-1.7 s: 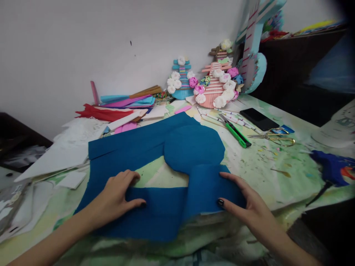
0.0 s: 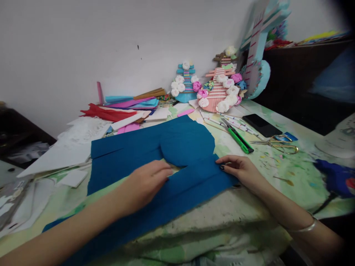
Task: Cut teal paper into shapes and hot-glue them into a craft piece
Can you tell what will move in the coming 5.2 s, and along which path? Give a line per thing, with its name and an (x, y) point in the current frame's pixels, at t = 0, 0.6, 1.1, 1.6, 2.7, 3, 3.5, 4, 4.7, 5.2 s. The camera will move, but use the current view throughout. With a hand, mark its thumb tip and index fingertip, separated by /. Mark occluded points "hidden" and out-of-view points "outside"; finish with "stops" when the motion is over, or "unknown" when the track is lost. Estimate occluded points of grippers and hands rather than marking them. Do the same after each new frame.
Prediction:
round teal paddle shape with white handle: (187, 146) (187, 146) (187, 146) (187, 146) (187, 146) (187, 146) (184, 144) (183, 142) (180, 117) (196, 91)
long teal paper strip: (144, 218) (135, 202) (134, 205) (134, 204) (132, 204) (132, 204) (132, 203) (130, 203) (130, 200) (141, 191)
left hand: (164, 178)/(173, 175) (209, 223)/(210, 180) unknown
right hand: (219, 168)/(216, 164) (221, 171)/(216, 165) (224, 173)/(218, 170) (228, 169)/(218, 166) (217, 168)/(210, 165) (214, 171)/(207, 163) (210, 172)/(205, 158) (213, 176)/(205, 162) (210, 173)/(201, 150) (220, 171)/(213, 142)

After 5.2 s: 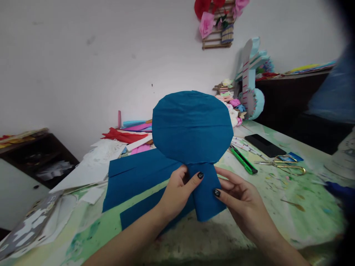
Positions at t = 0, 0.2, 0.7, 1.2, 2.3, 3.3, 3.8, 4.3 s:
round teal paddle shape with white handle: (192, 129) (192, 132) (192, 134) (193, 136) (192, 146) (197, 146) (201, 145) (191, 143)
long teal paper strip: (153, 205) (173, 217) (176, 212) (174, 209) (173, 217) (177, 217) (178, 219) (180, 213)
left hand: (202, 171)/(204, 165) (201, 185)/(201, 172) (195, 179)/(199, 161) (195, 179)/(191, 156) (194, 187)/(189, 159) (200, 195)/(196, 166) (200, 197)/(196, 166) (197, 185)/(193, 160)
right hand: (216, 189)/(211, 164) (222, 190)/(214, 165) (222, 198)/(217, 175) (218, 197)/(217, 176) (224, 179)/(223, 174) (210, 192)/(211, 172) (204, 198)/(203, 181) unknown

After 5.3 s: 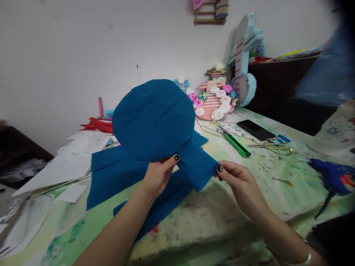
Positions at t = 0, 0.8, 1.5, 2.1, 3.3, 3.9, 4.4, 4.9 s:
round teal paddle shape with white handle: (154, 122) (172, 129) (171, 126) (155, 110) (211, 140) (223, 184) (238, 206) (235, 209)
long teal paper strip: (172, 192) (176, 197) (172, 199) (164, 199) (168, 194) (157, 159) (163, 163) (164, 163)
left hand: (179, 154)/(169, 133) (194, 169)/(190, 149) (186, 165)/(181, 140) (178, 153)/(173, 127) (180, 174)/(183, 174) (183, 183)/(188, 184) (189, 202)/(194, 186) (165, 155)/(157, 154)
right hand: (217, 167)/(213, 172) (216, 171)/(211, 158) (212, 165)/(206, 160) (217, 156)/(200, 149) (233, 112)/(227, 111) (248, 179)/(229, 170) (274, 207)/(248, 201) (230, 182)/(213, 171)

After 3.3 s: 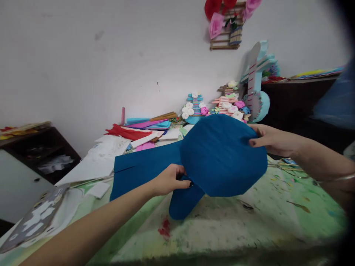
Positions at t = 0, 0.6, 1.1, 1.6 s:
round teal paddle shape with white handle: (223, 156) (234, 199) (248, 224) (245, 225)
long teal paper strip: (183, 201) (173, 167) (177, 172) (177, 172)
left hand: (194, 184)/(196, 184) (195, 193)/(199, 195) (200, 212)/(205, 198) (178, 164)/(170, 163)
right hand: (245, 132)/(239, 130) (259, 197)/(240, 186) (287, 232)/(259, 220) (241, 198)/(224, 185)

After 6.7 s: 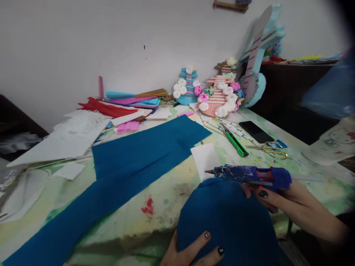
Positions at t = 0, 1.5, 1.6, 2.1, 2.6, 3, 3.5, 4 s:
round teal paddle shape with white handle: (225, 222) (225, 229) stops
blue hot glue gun: (258, 177) (285, 194) (275, 194) (271, 194) (270, 196) (263, 194) (262, 203) (272, 202)
right hand: (255, 195)/(243, 191) (276, 208)/(267, 206) (270, 211)/(258, 203) (267, 210)/(255, 202) (270, 215)/(258, 208) (260, 208)/(254, 208) (261, 216)/(251, 205) (269, 213)/(266, 215)

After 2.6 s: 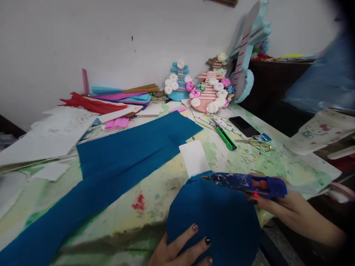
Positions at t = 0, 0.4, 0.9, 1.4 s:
blue hot glue gun: (252, 184) (247, 183) (246, 190) (254, 189)
right hand: (252, 200)/(242, 195) (243, 195)/(239, 196) (245, 202)/(237, 194) (251, 199)/(249, 202)

